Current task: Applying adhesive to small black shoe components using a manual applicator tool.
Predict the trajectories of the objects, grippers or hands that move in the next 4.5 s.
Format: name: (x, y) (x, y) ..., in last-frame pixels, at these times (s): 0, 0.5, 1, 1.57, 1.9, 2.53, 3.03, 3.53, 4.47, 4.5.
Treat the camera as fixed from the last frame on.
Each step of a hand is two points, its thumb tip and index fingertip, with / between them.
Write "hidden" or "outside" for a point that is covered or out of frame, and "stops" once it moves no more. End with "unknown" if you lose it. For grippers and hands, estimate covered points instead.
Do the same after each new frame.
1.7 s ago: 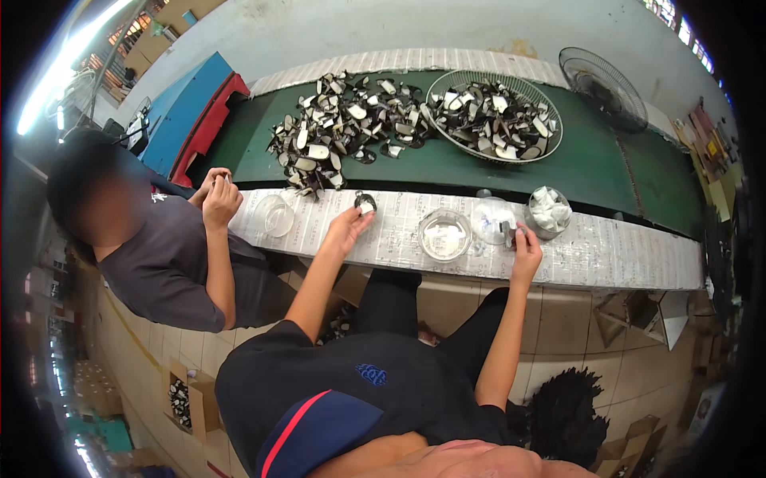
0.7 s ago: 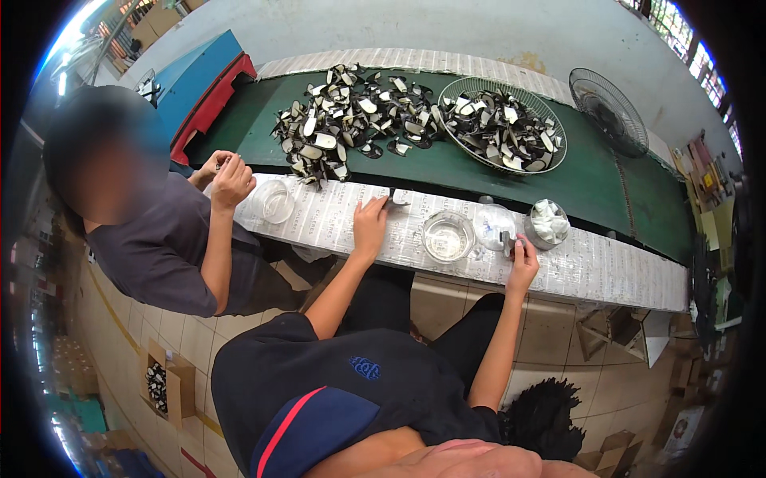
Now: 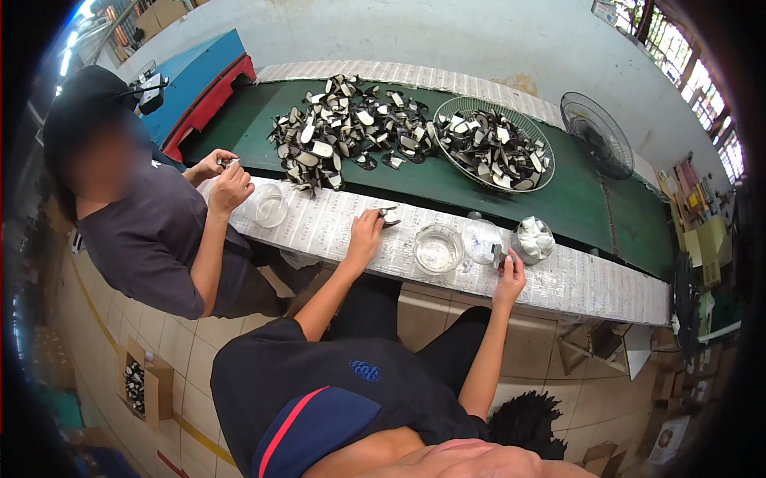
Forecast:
gray metal clip applicator with white pad: (499, 256) (461, 277) (423, 283) (420, 287) (427, 295) (430, 282) (444, 284) (428, 287) (498, 274) (501, 270)
black and white curved component: (388, 217) (394, 268) (414, 279) (414, 279) (414, 280) (415, 284) (421, 284) (416, 281) (422, 290) (422, 290)
left hand: (383, 223)/(380, 213) (384, 271)/(389, 258) (404, 286)/(408, 276) (406, 286)/(409, 278) (404, 286)/(407, 279) (408, 289)/(411, 280) stops
right hand: (509, 257)/(508, 250) (475, 279)/(478, 268) (427, 297)/(431, 282) (425, 298)/(429, 282) (436, 302)/(441, 288) (431, 294)/(434, 277) (446, 292)/(452, 278) (434, 297)/(440, 282) (505, 275)/(510, 267) (509, 270)/(512, 263)

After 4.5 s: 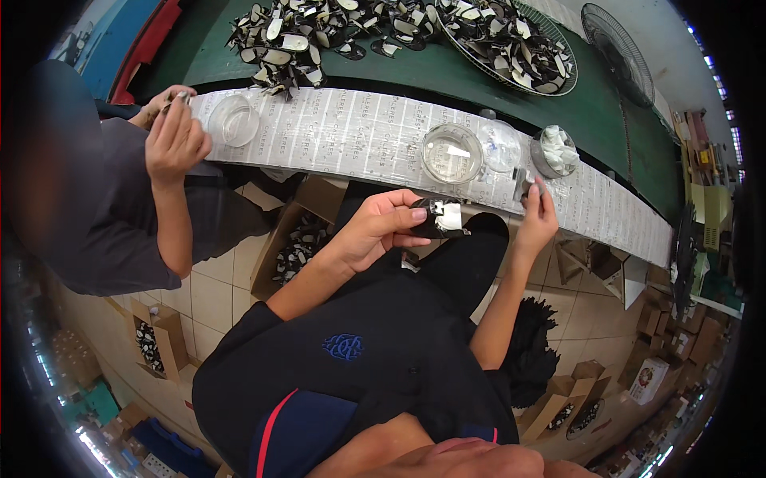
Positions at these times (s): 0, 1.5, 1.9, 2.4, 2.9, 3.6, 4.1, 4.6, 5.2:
gray metal clip applicator with white pad: (523, 185) (515, 160) stops
black and white curved component: (439, 217) (563, 183) (563, 206) (555, 210) (539, 206) (539, 212) (543, 231) (543, 233) (533, 224)
left hand: (420, 209)/(423, 210) (549, 159)/(548, 160) (550, 178)/(551, 187) (538, 188)/(541, 189) (522, 198)/(527, 183) (514, 206)/(525, 185) (520, 219)/(536, 208) (523, 225)/(543, 212) (515, 216)/(533, 196)
right hand: (533, 188)/(536, 179) (527, 165)/(527, 156) stops

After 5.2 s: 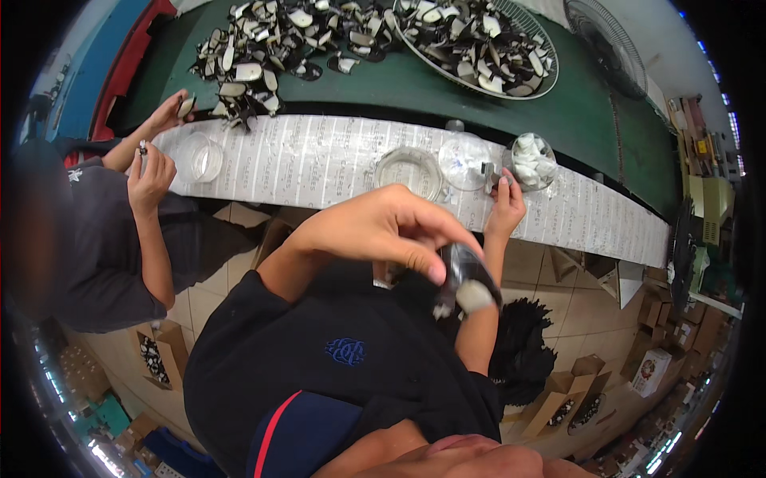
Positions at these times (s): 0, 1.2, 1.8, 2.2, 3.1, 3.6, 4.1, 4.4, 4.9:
gray metal clip applicator with white pad: (491, 177) (489, 173) (491, 171) (493, 174) (403, 252) (383, 226) (383, 233) (393, 234) (388, 228)
black and white curved component: hidden (316, 86) (331, 166) (332, 189) (384, 224) (374, 213) (377, 214) (379, 216) (378, 220)
left hand: (442, 275)/(472, 245) (317, 87)/(314, 70) (331, 177)/(335, 153) (328, 196)/(323, 171) (370, 235)/(380, 212) (367, 225)/(372, 208) stops
right hand: (503, 179)/(503, 171) (504, 177)/(503, 168) (505, 173)/(503, 163) (508, 177)/(506, 165) (412, 264)/(416, 250) (392, 246)/(389, 232) (392, 251)/(392, 234) (403, 248)/(404, 231) (394, 245)/(394, 227)

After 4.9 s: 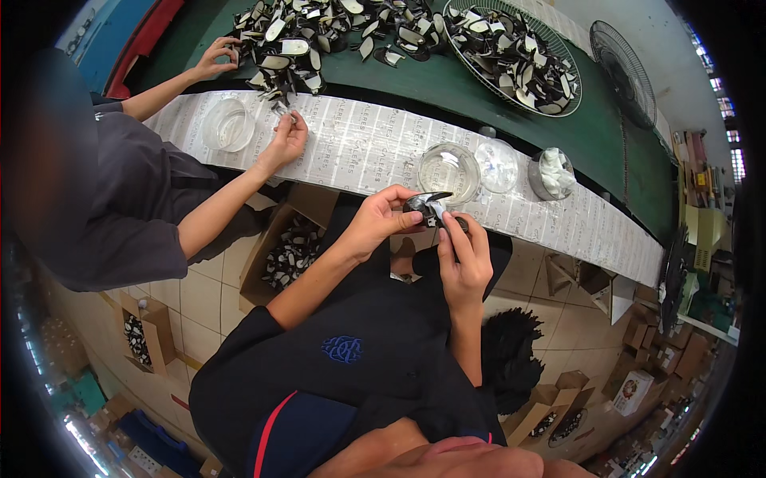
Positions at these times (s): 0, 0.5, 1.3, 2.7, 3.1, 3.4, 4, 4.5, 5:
gray metal clip applicator with white pad: (440, 214) (459, 210) (440, 222) (501, 230) (511, 239) (506, 241) (523, 265) stops
black and white curved component: (425, 207) (430, 209) (422, 211) (427, 222) (438, 249) (445, 264) (451, 277) (451, 283) (450, 291)
left hand: (419, 214)/(422, 199) (418, 216)/(420, 201) (412, 211)/(418, 204) (411, 215)/(419, 211) (419, 233)/(430, 230) (426, 251)/(436, 243) (429, 264)/(439, 261) (429, 261)/(439, 266) (430, 265)/(440, 271)
right hand: (443, 231)/(449, 214) (461, 226)/(467, 208) (443, 239)/(453, 220) (512, 237)/(520, 224) (523, 245)/(529, 233) (519, 249)/(525, 236) (541, 277)/(549, 258) stops

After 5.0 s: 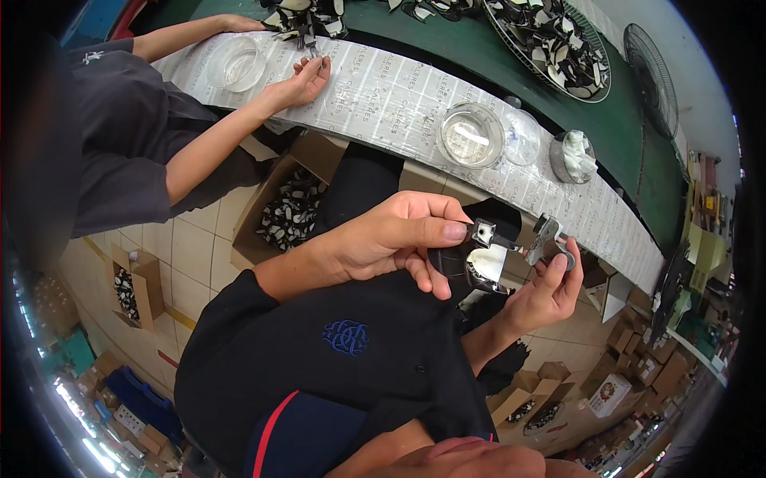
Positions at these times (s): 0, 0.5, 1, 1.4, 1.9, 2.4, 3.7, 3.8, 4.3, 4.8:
gray metal clip applicator with white pad: (547, 240) (547, 247) (546, 266) (523, 284) (529, 262) (538, 253) (481, 233) stops
black and white curved component: (475, 257) (478, 290) (471, 279) (475, 262) (472, 253) (469, 223) hidden hidden hidden hidden
black and white curved component: hidden hidden hidden hidden hidden hidden hidden hidden (400, 62) (401, 91)
left hand: (458, 224)/(463, 233) (446, 290)/(462, 260) (447, 280)/(459, 258) (455, 274)/(459, 246) (451, 264)/(455, 233) (457, 219)/(462, 204) outside outside (376, 57)/(388, 58) (383, 92)/(398, 82)
right hand: (560, 257)/(569, 241) (558, 263)/(566, 245) (565, 279)/(573, 261) (525, 301)/(544, 285) (527, 277)/(542, 265) (555, 259)/(555, 248) (499, 237)/(495, 227) stops

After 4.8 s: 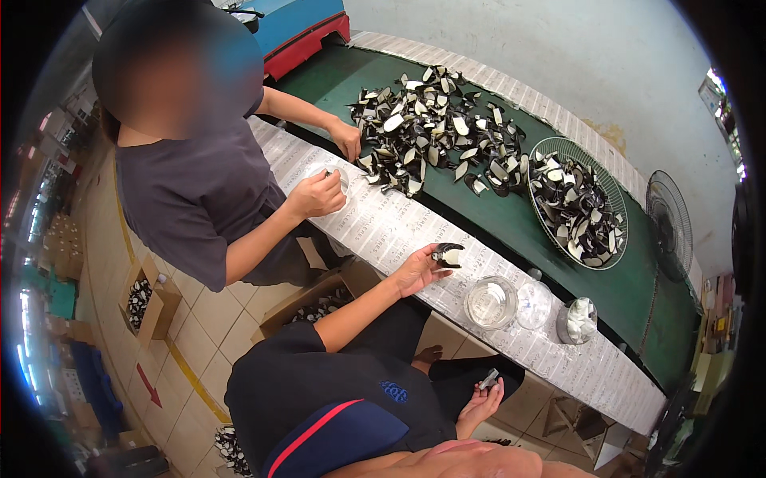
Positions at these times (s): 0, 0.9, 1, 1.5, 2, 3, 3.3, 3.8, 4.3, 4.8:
gray metal clip applicator with white pad: (488, 380) (490, 380) (492, 380) (501, 405) (487, 416) (531, 451) (547, 424) (497, 413) (502, 414) (496, 388)
black and white curved component: (448, 256) (449, 256) (449, 256) (456, 254) (458, 252) (458, 261) (456, 268) (444, 260) (434, 254) (454, 293)
left hand: (434, 255)/(447, 247) (434, 254)/(446, 247) (435, 254)/(447, 248) (442, 250)/(451, 247) (445, 250)/(458, 243) (443, 258)/(451, 254) (443, 266)/(448, 260) (430, 260)/(442, 247) (424, 253)/(435, 244) (439, 292)/(448, 283)
right hand: (498, 387)/(501, 378) (499, 388)/(501, 379) (500, 388)/(502, 379) (507, 414)/(512, 403) (495, 429)/(501, 416) (526, 468)/(538, 461) (543, 442)/(555, 435) (499, 423)/(506, 416) (505, 425)/(510, 418) (502, 396)/(509, 388)

